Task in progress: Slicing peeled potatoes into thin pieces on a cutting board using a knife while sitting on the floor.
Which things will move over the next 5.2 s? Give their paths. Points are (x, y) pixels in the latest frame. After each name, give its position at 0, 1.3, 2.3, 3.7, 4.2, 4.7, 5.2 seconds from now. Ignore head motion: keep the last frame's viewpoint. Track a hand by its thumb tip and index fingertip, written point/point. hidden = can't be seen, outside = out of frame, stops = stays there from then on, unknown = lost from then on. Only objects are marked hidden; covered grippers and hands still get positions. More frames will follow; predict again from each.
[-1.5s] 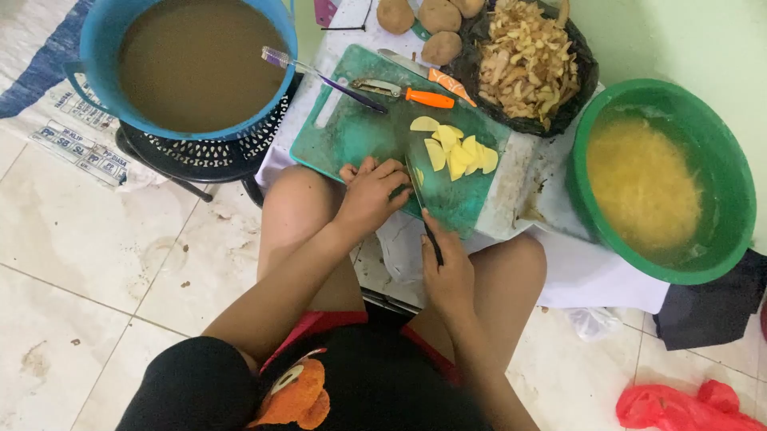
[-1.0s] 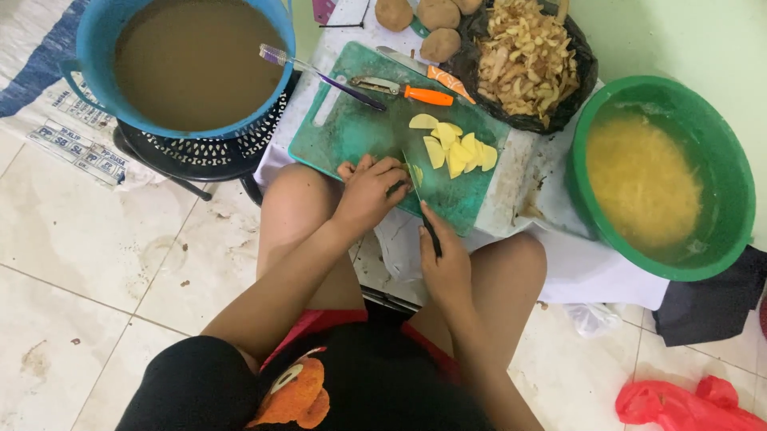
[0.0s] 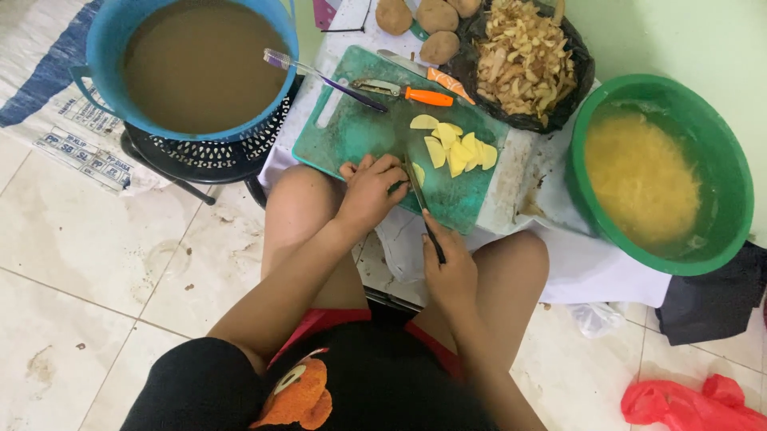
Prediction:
black-handled knife: (423, 207) (417, 201) (418, 201) (646, 191) (649, 212) (484, 194) (434, 203)
potato slice cut into strips: (415, 175) (414, 174) (416, 172) (628, 155) hidden hidden hidden
left hand: (409, 183)/(405, 181) (407, 179)/(401, 181) (403, 176)/(401, 176) (454, 163)/(461, 140) (457, 158)/(457, 151) (415, 158)/(408, 163) (407, 172)/(412, 161)
right hand: (430, 240)/(425, 213) (425, 228)/(419, 199) (425, 234)/(421, 204) (647, 215)/(655, 197) (662, 239)/(666, 221) (495, 221)/(495, 202) (438, 227)/(437, 203)

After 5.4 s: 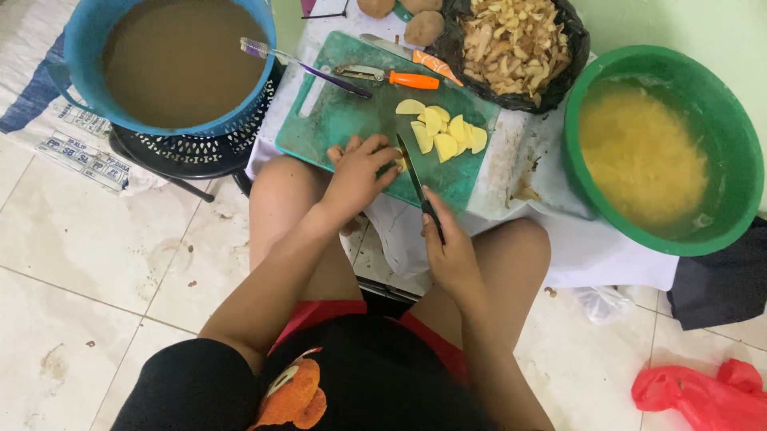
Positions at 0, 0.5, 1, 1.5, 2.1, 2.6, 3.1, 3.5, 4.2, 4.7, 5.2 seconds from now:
right hand: (428, 216)/(422, 187) (416, 212)/(413, 187) (426, 216)/(422, 190) (417, 215)/(414, 190) (421, 217)/(417, 190) (418, 218)/(414, 195) (427, 217)/(422, 193) (416, 209)/(414, 186) (419, 224)/(417, 201) (419, 231)/(415, 207) (424, 220)/(419, 197)

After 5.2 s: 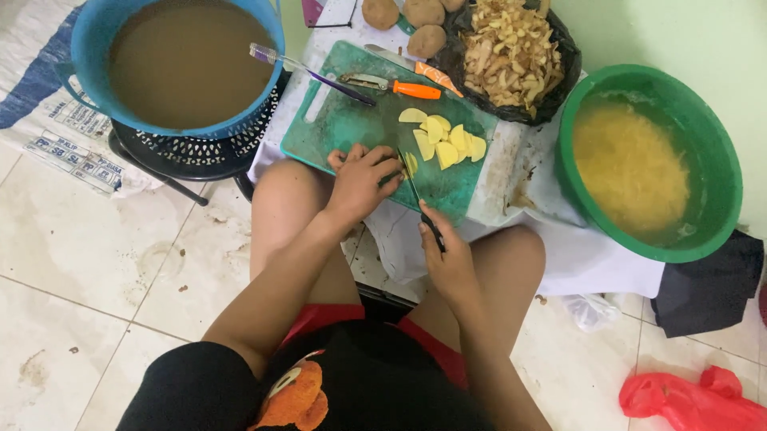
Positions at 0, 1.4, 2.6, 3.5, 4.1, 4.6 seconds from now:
black-handled knife: (419, 201) (411, 195) (413, 193) (422, 195) (452, 190) (465, 212)
right hand: (427, 222)/(421, 199) (415, 221)/(412, 201) (419, 211)/(416, 193) (436, 208)/(431, 188) (468, 208)/(465, 186) (481, 217)/(472, 208)

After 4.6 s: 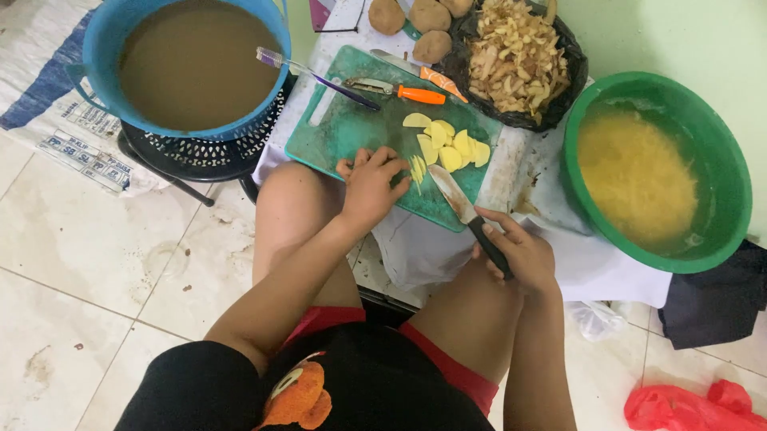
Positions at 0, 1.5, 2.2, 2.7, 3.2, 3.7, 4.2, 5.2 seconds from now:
black-handled knife: (470, 218) (524, 215) (641, 197) (561, 182) (507, 201) (487, 205) (469, 207) (465, 179)
potato slice cut into strips: (417, 171) (494, 154) hidden hidden hidden hidden hidden hidden
potato slice cut into strips: hidden hidden hidden hidden hidden (421, 136) (423, 142) (402, 165)
left hand: (411, 177)/(409, 166) (411, 179)/(422, 166) (439, 165)/(444, 147) (456, 168)/(453, 161) (441, 161)/(440, 154) (421, 141)/(422, 135) (430, 143)/(426, 137) (399, 163)/(401, 158)
right hand: (486, 223)/(477, 214) (546, 229)/(535, 207) (640, 223)/(649, 203) (557, 211)/(565, 188) (503, 225)/(511, 204) (489, 232)/(491, 211) (476, 230)/(475, 212) (478, 197)/(477, 185)

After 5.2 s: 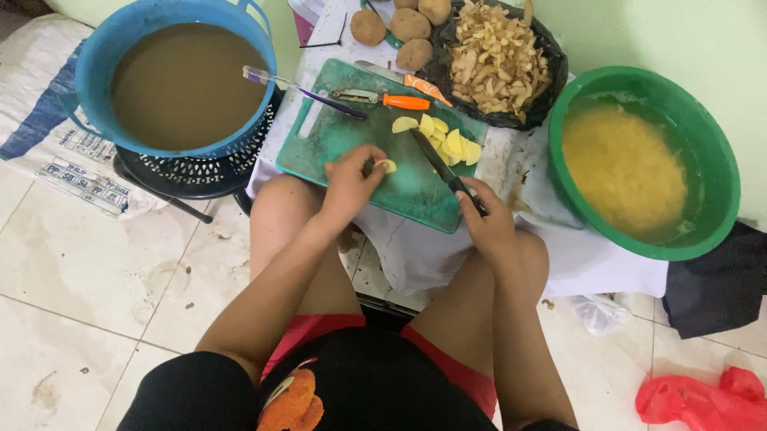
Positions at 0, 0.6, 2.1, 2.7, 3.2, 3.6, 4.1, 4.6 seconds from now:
black-handled knife: (449, 177) (437, 209) (416, 203) (410, 191) (415, 204) (408, 191) (415, 206) (407, 191)
potato slice cut into strips: (386, 166) (401, 174) (397, 174) (398, 174) (400, 174) stops
left hand: (383, 165)/(384, 161) (391, 167)/(391, 157) (393, 170)/(397, 175) (396, 175)/(401, 176) (394, 173)/(397, 173) (394, 172)/(397, 171) (393, 171)/(394, 176) (397, 176)/(398, 173)
right hand: (462, 194)/(462, 182) (446, 233)/(444, 214) (419, 228)/(419, 200) (413, 210)/(413, 186) (418, 228)/(416, 200) (411, 214)/(411, 188) (418, 231)/(417, 203) (412, 218)/(411, 191)

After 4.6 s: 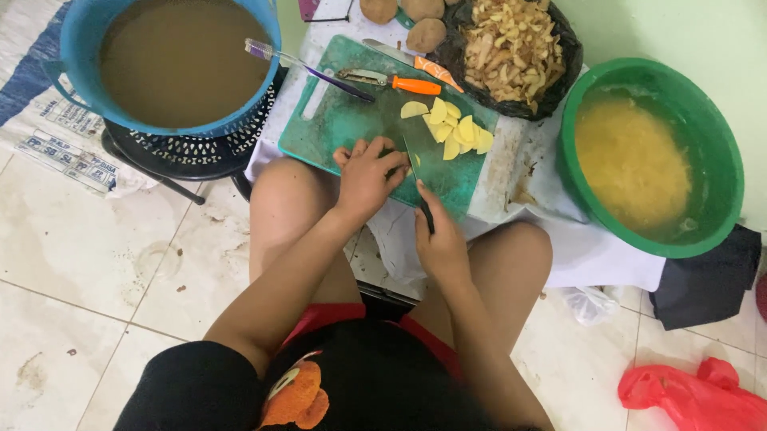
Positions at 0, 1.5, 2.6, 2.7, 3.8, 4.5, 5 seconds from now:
black-handled knife: (417, 183) (424, 203) (421, 198) (421, 198) (418, 185) (423, 198) (425, 207)
right hand: (422, 212)/(420, 184) (427, 229)/(426, 199) (425, 227)/(423, 198) (425, 226)/(423, 197) (424, 209)/(419, 184) (427, 225)/(424, 197) (432, 233)/(428, 203)

